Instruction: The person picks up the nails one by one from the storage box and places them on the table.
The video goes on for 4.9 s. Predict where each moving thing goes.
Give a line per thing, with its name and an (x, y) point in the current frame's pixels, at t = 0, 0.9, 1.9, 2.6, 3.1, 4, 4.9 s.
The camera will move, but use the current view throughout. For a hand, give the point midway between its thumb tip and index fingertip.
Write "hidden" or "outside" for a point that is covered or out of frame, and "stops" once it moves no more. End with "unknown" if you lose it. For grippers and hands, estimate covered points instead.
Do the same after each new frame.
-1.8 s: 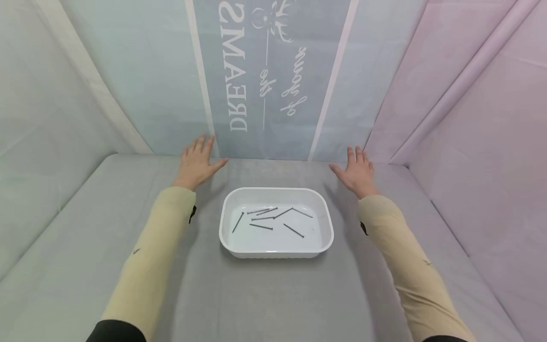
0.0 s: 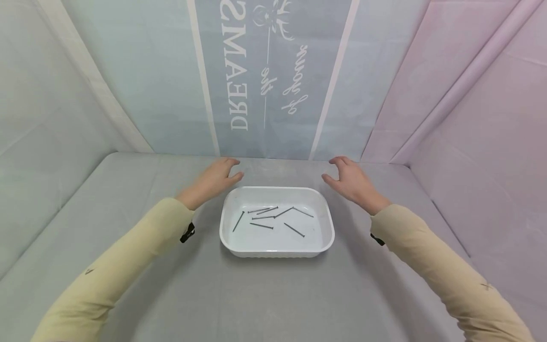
left hand: (243, 168) (240, 180) (236, 193) (232, 198) stops
right hand: (333, 168) (324, 173) (305, 179) (281, 186) (265, 194) (246, 209) (241, 219)

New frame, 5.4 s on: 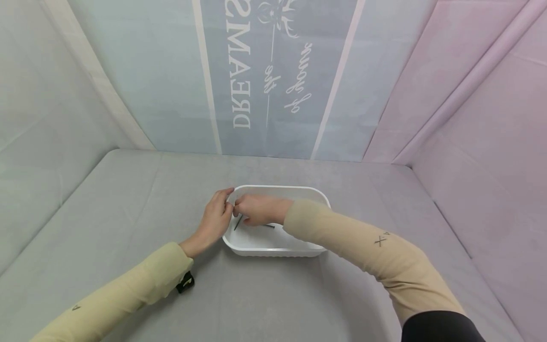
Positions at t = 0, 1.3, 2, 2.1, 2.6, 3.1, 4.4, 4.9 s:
dark metal nail: (239, 220) (244, 222) (251, 209) (252, 207) (261, 199) (274, 193) (304, 179) (317, 182)
right hand: (244, 222) (250, 223) (255, 212) (257, 211) (264, 201) (278, 194) (309, 182) (321, 183)

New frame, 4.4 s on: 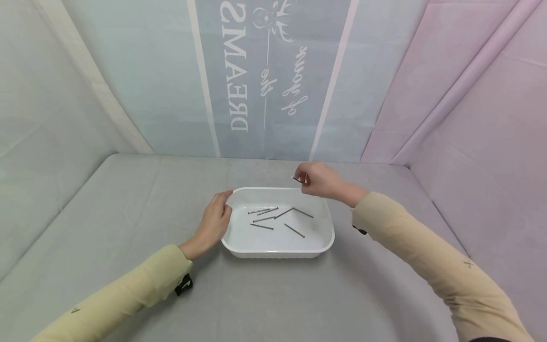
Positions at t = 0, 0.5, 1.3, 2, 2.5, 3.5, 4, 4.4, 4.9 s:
dark metal nail: (301, 181) (314, 183) (330, 183) (344, 188) (350, 192) (351, 206) stops
right hand: (306, 183) (318, 184) (334, 184) (348, 187) (355, 191) (356, 205) (357, 207) (359, 205) (352, 198)

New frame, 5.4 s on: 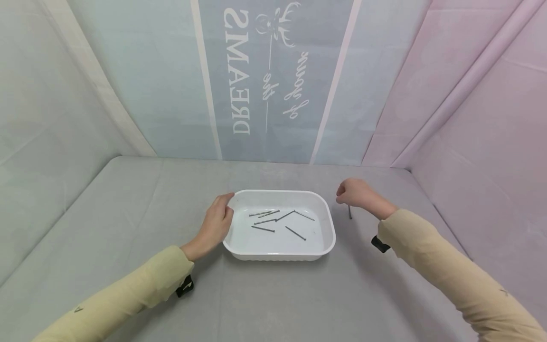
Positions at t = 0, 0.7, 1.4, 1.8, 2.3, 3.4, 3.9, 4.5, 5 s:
right hand: (345, 199) (330, 197) (315, 202) (304, 205) (293, 206) (270, 207) (262, 210) (258, 213) (259, 214)

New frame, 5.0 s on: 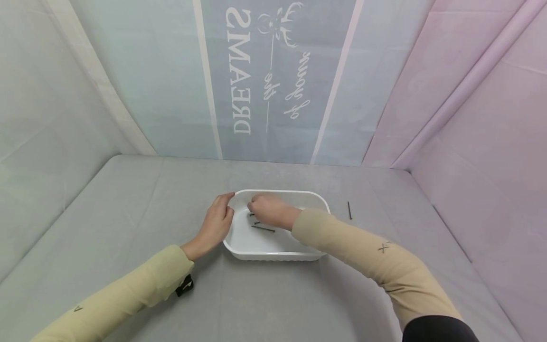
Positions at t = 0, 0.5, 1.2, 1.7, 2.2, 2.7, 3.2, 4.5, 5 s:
dark metal nail: (253, 214) (253, 214) (255, 214) (255, 211) (260, 203) (267, 198) (278, 194) (311, 185) (330, 184)
right hand: (259, 214) (258, 214) (259, 214) (259, 213) (263, 205) (271, 200) (282, 196) (314, 187) (331, 186)

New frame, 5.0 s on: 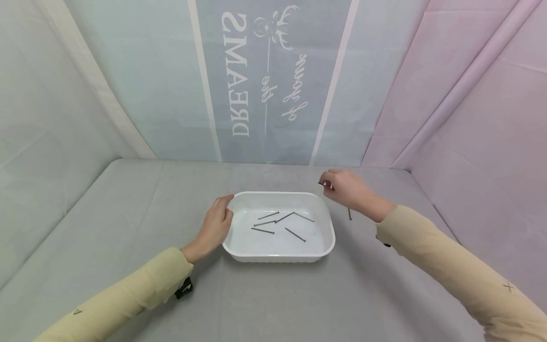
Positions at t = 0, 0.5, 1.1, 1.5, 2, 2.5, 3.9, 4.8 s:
dark metal nail: (326, 186) (337, 186) (351, 185) (359, 188) (365, 190) (368, 198) (360, 208) (360, 208)
right hand: (329, 187) (340, 186) (353, 183) (363, 183) (370, 187) (373, 194) (368, 204) (362, 198)

